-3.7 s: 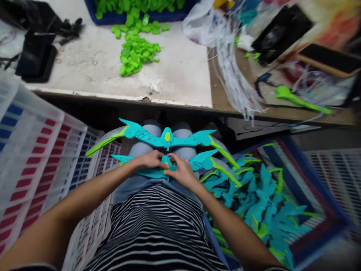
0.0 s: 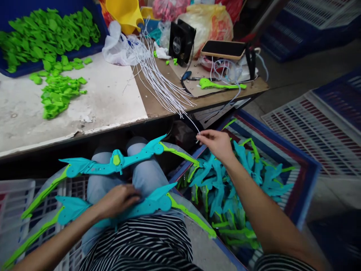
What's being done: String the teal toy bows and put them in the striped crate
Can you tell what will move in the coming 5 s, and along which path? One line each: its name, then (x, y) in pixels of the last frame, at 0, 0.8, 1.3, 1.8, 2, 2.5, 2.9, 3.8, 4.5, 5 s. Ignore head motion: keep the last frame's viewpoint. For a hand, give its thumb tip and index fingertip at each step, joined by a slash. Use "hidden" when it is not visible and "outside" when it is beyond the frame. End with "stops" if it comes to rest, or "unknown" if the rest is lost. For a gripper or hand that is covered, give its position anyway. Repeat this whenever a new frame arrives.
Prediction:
teal toy bow with green tips: (116, 160) (117, 161) (117, 160) (119, 159) (120, 159) (122, 156) (118, 160) (117, 160) (88, 173) (87, 175)
teal toy bow with green tips: (119, 210) (114, 204) stops
white string: (183, 113) (186, 130) (184, 130) (140, 168) (128, 176) (114, 187) (69, 190) (65, 182) (51, 190) (51, 193)
right hand: (196, 135)/(196, 136) (197, 164)/(197, 167) (194, 166)/(194, 165) (192, 166)/(200, 152) (192, 163)/(197, 150) (103, 172)/(94, 163) (112, 163)/(106, 158) (111, 163)/(108, 157) (28, 166)/(22, 163) outside

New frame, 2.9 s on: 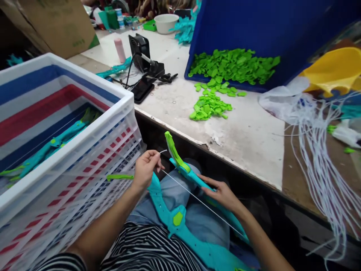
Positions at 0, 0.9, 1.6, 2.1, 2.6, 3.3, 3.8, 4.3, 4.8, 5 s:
teal toy bow with green tips: (206, 188) (204, 187) (196, 188) (193, 189) (196, 189) (216, 208) (218, 208) (221, 210) (226, 213) (223, 210)
white string: (200, 202) (200, 192) (191, 188) (188, 190) (188, 127) (232, 210) (237, 213) (244, 212) (252, 220) (249, 223)
left hand: (163, 152)/(159, 156) (166, 138)/(164, 142) (164, 144)/(163, 142) (162, 146)/(161, 145) (165, 147)/(170, 148) (167, 135)/(163, 138) (172, 135)/(166, 139) (170, 134)/(165, 139) (170, 142)/(173, 141) (172, 138)/(170, 139)
right hand: (202, 187)/(195, 175) (201, 186)/(196, 174) (178, 149)/(175, 142) (164, 143)/(163, 147) (211, 107)/(208, 110) (167, 140)/(164, 141) (168, 140)/(166, 132) (170, 138)/(164, 136) (173, 139)/(167, 140) (173, 140)/(169, 142)

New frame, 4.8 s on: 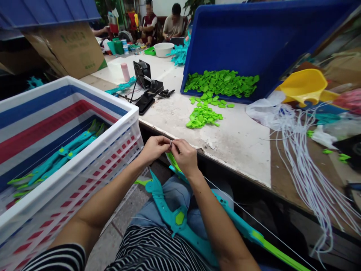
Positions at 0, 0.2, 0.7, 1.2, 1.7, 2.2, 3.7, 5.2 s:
teal toy bow with green tips: (218, 202) (216, 199) (217, 203) (215, 208) (205, 205) (211, 206) (217, 204) (217, 204)
teal toy bow with green tips: (179, 218) (179, 218) (179, 218) (179, 218) (179, 218) (179, 218) (182, 235) (181, 234)
white string: hidden hidden hidden hidden hidden outside (152, 219) (169, 195)
white string: (240, 208) (237, 210) (236, 216) (227, 219) (198, 222) (179, 224) hidden (197, 227)
left hand: (170, 146)/(172, 145) (172, 143)/(170, 144) (170, 147)/(169, 148) (166, 153)/(169, 152) (135, 221)/(135, 224) (138, 224)/(140, 227) (128, 175)/(131, 178) (141, 169)/(147, 170)
right hand: (173, 144)/(168, 145) (172, 145)/(169, 146) (173, 145)/(172, 147) (173, 149)/(171, 152) (142, 185)/(138, 183) (147, 185)/(143, 175) (142, 191)/(140, 177) (171, 134)/(168, 139)

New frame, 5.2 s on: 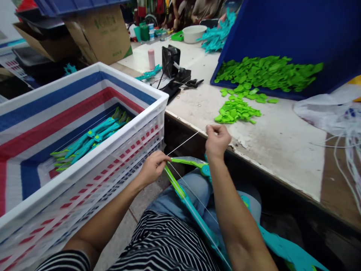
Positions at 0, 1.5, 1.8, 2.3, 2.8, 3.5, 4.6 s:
teal toy bow with green tips: (244, 203) (244, 203) (244, 203) (244, 203) (243, 208) (219, 208) (230, 219)
teal toy bow with green tips: (203, 228) (203, 217) (207, 223) (203, 231) (217, 249) (218, 243) (233, 235)
white string: (189, 188) (204, 220) (204, 227) (183, 224) (213, 252) (235, 214) (263, 226)
white string: (228, 226) hidden hidden hidden (242, 241) (255, 204) (272, 228)
left hand: (167, 159)/(172, 160) (172, 151)/(174, 155) (172, 158)/(176, 157) (170, 165)/(170, 170) (169, 160)/(168, 161) (179, 161)/(172, 150) (216, 210)/(226, 209)
right hand: (203, 126)/(198, 131) (175, 152)/(169, 151) (176, 154)/(173, 156) (174, 162)/(172, 167) (197, 180)/(198, 174) (219, 195)/(216, 193) unknown

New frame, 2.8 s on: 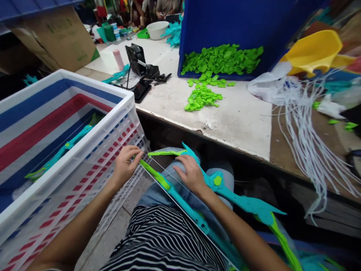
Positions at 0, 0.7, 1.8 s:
teal toy bow with green tips: (217, 181) (203, 188) (211, 194)
teal toy bow with green tips: (197, 221) (199, 216) (205, 204)
white string: (195, 224) (210, 187) (228, 190)
white string: (206, 205) (221, 174) (231, 189)
left hand: (142, 153)/(143, 155) (156, 153)/(149, 145) (193, 187)/(201, 185)
right hand: (173, 166)/(174, 160) (195, 175)/(194, 174) unknown

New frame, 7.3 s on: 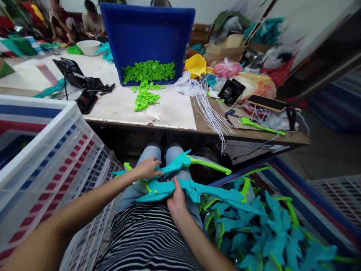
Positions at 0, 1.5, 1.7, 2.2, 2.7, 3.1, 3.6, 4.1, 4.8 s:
teal toy bow with green tips: (159, 172) (160, 157) (160, 157) (160, 157) (160, 157) (161, 159) (167, 150) (166, 150) (168, 153)
teal toy bow with green tips: (176, 188) (169, 185) (168, 191) stops
small green plastic cap: hidden hidden hidden hidden (173, 113) (181, 120) (167, 155) (165, 154) hidden
small pile of green plastic caps: (146, 99) (146, 99) (146, 99) (167, 105) stops
left hand: (162, 173)/(162, 165) (148, 163)/(149, 164) (143, 113)/(138, 105) (167, 119)/(166, 103) (159, 113)/(159, 111) (157, 166)/(162, 152) (167, 148)/(165, 150) (167, 152)/(164, 152) (164, 157)/(170, 154)
right hand: (172, 175)/(168, 178) (169, 180)/(164, 172) (170, 187)/(165, 181) (178, 146)/(174, 145) (171, 115)/(169, 111) (178, 121)/(178, 120) (168, 157)/(165, 154) (165, 157)/(165, 153) (176, 125)/(176, 125)

